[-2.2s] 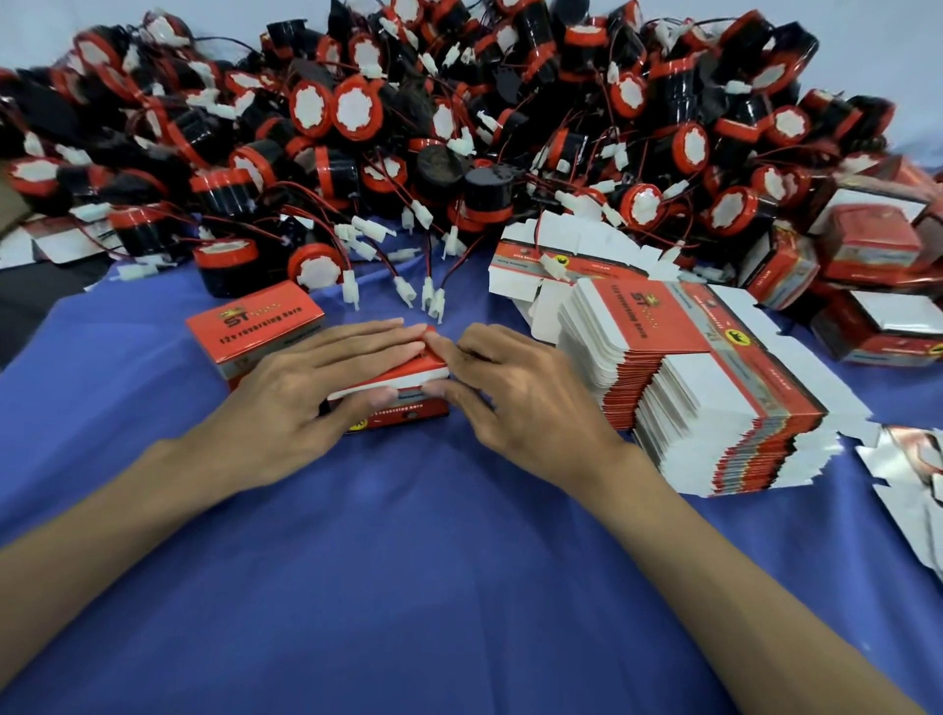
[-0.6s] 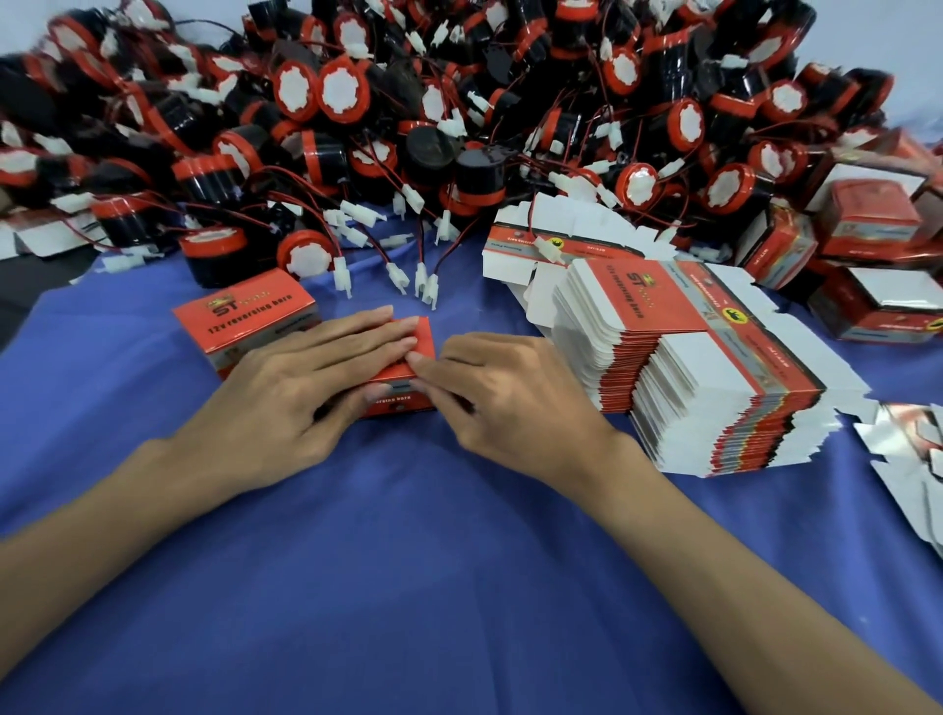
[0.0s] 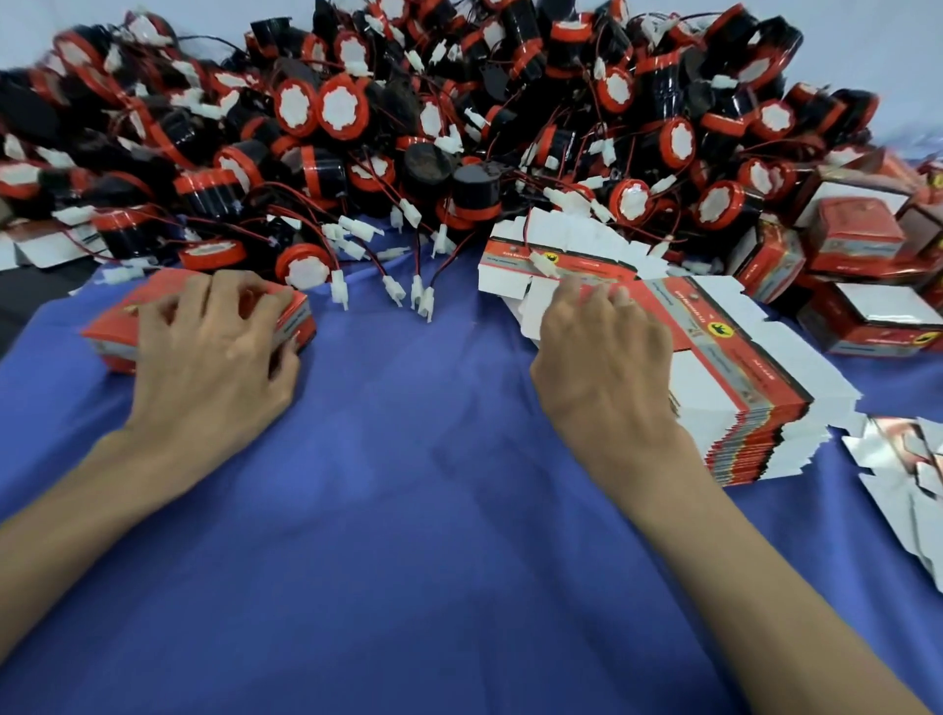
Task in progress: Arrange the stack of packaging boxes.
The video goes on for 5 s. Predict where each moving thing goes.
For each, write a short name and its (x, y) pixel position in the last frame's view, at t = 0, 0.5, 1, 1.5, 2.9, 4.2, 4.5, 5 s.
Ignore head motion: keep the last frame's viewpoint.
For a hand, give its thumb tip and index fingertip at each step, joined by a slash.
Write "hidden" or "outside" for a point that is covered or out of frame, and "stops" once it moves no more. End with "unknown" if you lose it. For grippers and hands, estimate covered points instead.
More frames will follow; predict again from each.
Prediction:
stack of flat red and white boxes: (704, 369) (704, 369) (701, 368) (704, 362) (677, 364) (630, 370) (625, 371) (613, 370)
left hand: (284, 335)/(269, 302) (467, 307)/(468, 291) (656, 336)/(619, 246) (683, 314)/(609, 207) (605, 308)/(559, 281) (554, 358)/(521, 292) (537, 358)/(538, 288) (423, 337)/(478, 301)
right hand: (583, 319)/(580, 269) (482, 347)/(483, 276) (403, 406)/(392, 371) (404, 414)/(386, 351) (435, 377)/(458, 383) (661, 285)/(654, 285) (645, 298)/(631, 265) (642, 286)/(628, 267)

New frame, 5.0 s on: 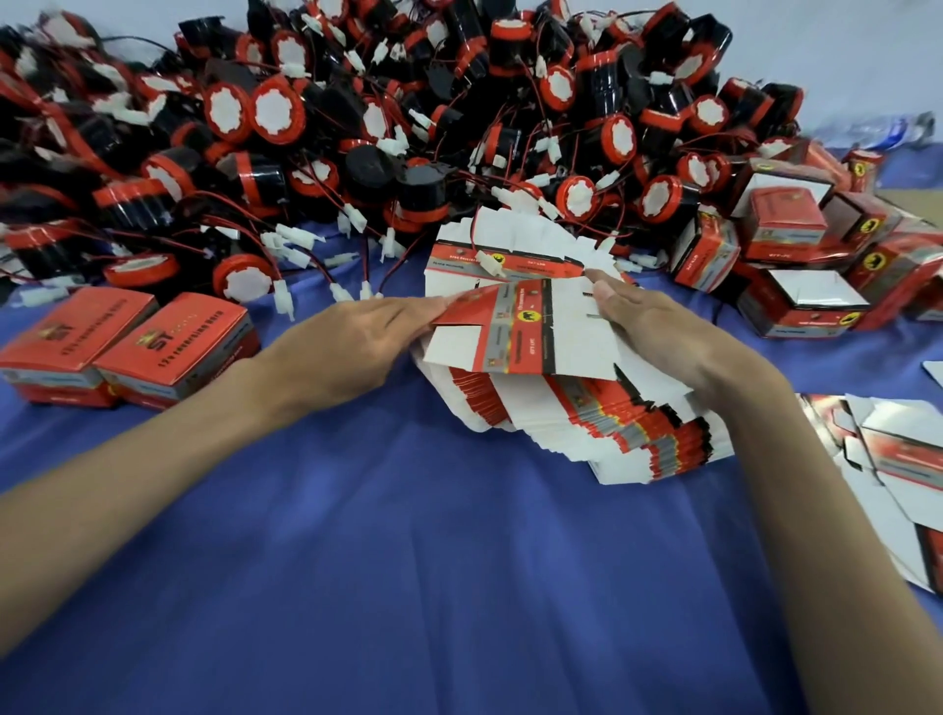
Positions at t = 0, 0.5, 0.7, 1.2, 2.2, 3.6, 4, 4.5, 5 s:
stack of flat red and white boxes: (560, 369) (560, 371) (567, 370) (570, 380) (567, 380) (553, 359) (554, 358) (534, 304) (546, 271)
left hand: (372, 345)/(425, 306) (439, 358)/(445, 338) (483, 352)/(482, 324) (612, 336)/(584, 334) (606, 325)/(572, 343) (657, 468)/(645, 349) (651, 450)/(647, 329) (678, 320)/(625, 218) (673, 192)/(595, 152)
right hand: (585, 283)/(573, 265) (590, 295)/(582, 286) (596, 294)/(584, 288) (611, 284)/(582, 290) (625, 315)/(642, 339) (671, 298)/(672, 317) (688, 293)/(709, 316) (724, 241)/(744, 267) (671, 249)/(666, 309)

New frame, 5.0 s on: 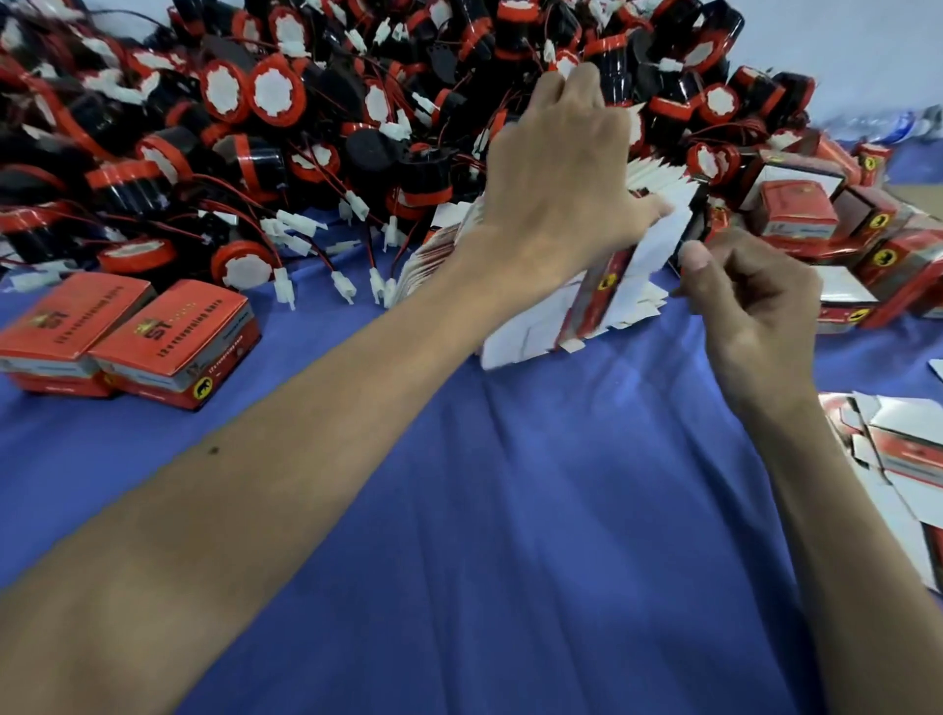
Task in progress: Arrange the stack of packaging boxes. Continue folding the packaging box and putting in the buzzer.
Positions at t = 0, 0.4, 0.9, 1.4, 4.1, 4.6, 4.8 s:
stack of flat red and white boxes: (557, 262) (581, 246) (569, 277) (619, 255) (675, 326) stops
foldable red box with white flaps: hidden hidden hidden hidden (343, 344) (372, 392) (394, 401)
left hand: (692, 183)/(613, 140) (549, 102)/(517, 174) (444, 211)/(473, 209) (399, 327)/(434, 331) unknown
right hand: (688, 243)/(681, 304) (594, 228)/(556, 295) (522, 316)/(484, 194) (610, 255)/(609, 202) (420, 350)/(430, 317) (421, 312)/(393, 321) (428, 309)/(417, 334)

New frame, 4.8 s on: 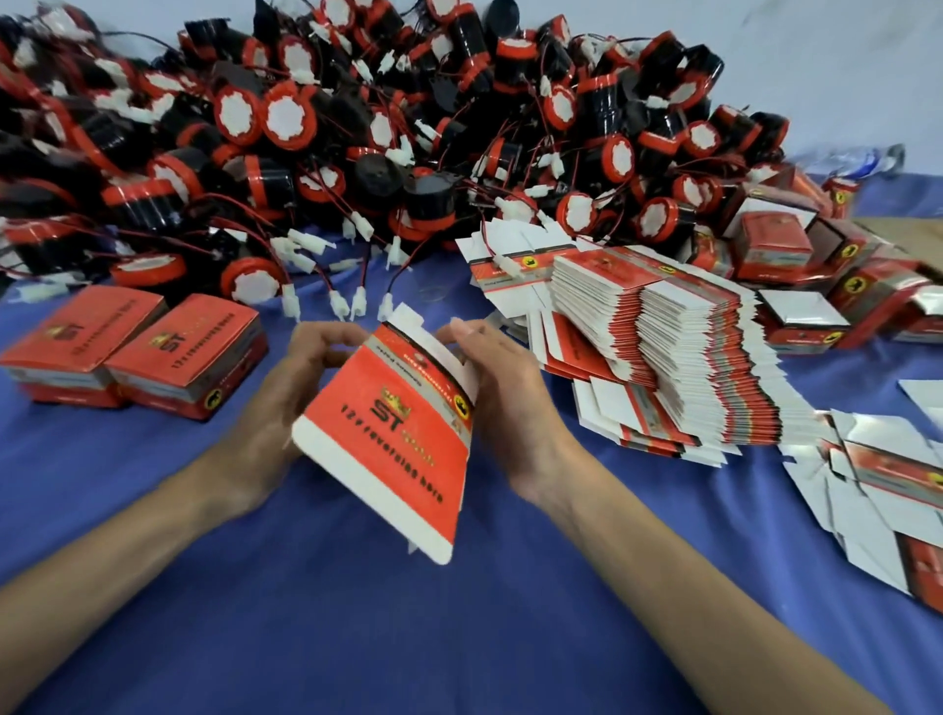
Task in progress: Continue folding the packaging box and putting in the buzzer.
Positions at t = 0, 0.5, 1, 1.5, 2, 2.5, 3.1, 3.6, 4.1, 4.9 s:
foldable red box with white flaps: (401, 413) (332, 352) (365, 356) (408, 325) (365, 364) (386, 378) (373, 387) (383, 403) (388, 425) (382, 398)
right hand: (435, 325)/(424, 349) (389, 400)/(387, 285) (371, 448)/(375, 314) (426, 360)/(476, 255) (402, 401)/(413, 297) (414, 398)/(423, 323) (402, 403)/(398, 321) (398, 403)/(386, 300) (392, 399)/(407, 300) (395, 405)/(411, 302)

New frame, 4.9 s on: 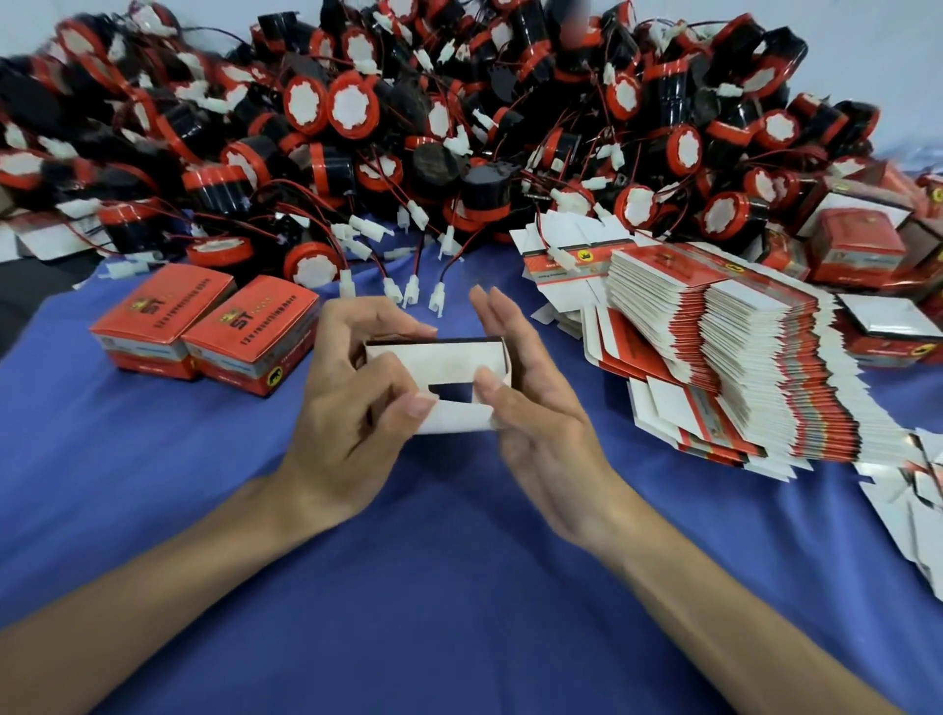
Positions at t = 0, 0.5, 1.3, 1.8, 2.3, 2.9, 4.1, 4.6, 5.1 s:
foldable red box with white flaps: (439, 383) (442, 371) (423, 352) (437, 364) (433, 366) (436, 372) (460, 372) (444, 297) (408, 310)
left hand: (418, 350)/(417, 388) (427, 379)/(417, 381) (426, 359)/(413, 378) (436, 373)/(392, 294) (449, 371)/(420, 315) (434, 370)/(426, 318) (430, 358)/(449, 346) (435, 324)/(411, 256) (378, 294)/(346, 213)
right hand: (452, 391)/(470, 290) (480, 365)/(489, 280) (474, 376)/(444, 322) (453, 368)/(478, 276) (477, 359)/(463, 278) (448, 379)/(472, 272) (422, 419)/(493, 276) (465, 375)/(389, 242) (505, 171)/(522, 120)

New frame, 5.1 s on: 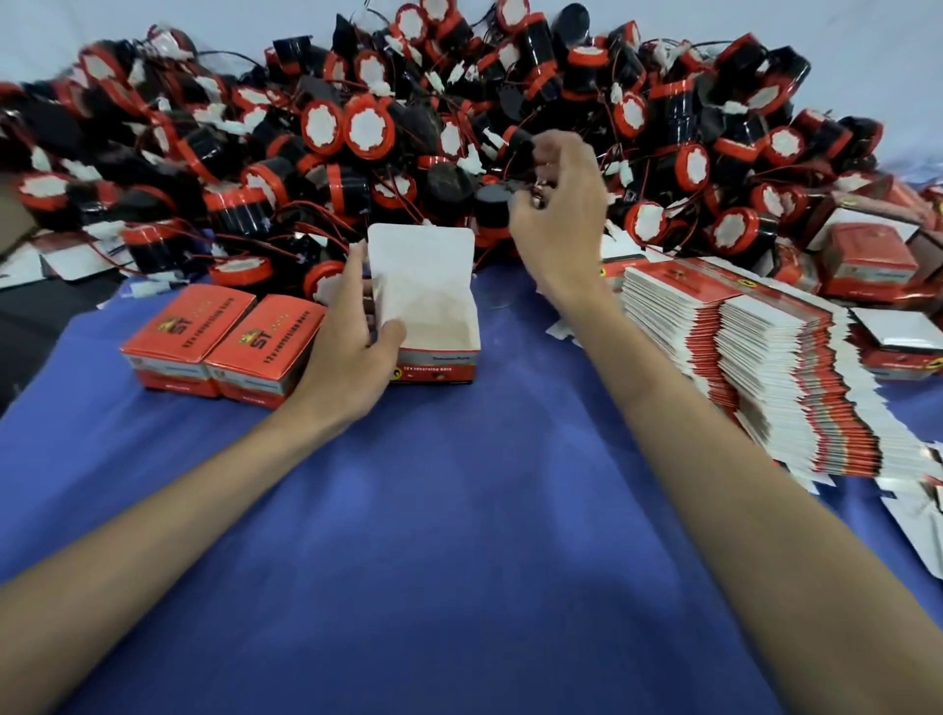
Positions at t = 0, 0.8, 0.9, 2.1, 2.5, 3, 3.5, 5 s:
foldable red box with white flaps: (427, 327) (448, 327) (447, 327) (459, 314) stops
black and red wired buzzer: (495, 211) (592, 356) (590, 370) (495, 395) (481, 414) (552, 342) (553, 361) (523, 381)
left hand: (398, 313)/(367, 234) (470, 339)/(382, 230) (474, 353)/(384, 231) (449, 330)/(468, 351) (414, 311)/(430, 345) (483, 382)/(492, 318) (512, 380)/(496, 309) (516, 428)/(517, 324)
right hand: (522, 192)/(538, 143) (599, 331)/(550, 275) (592, 352)/(524, 292) (450, 422)/(486, 332) (445, 448)/(486, 373) (496, 363)/(562, 271) (473, 377)/(558, 322) (469, 411)/(466, 333)

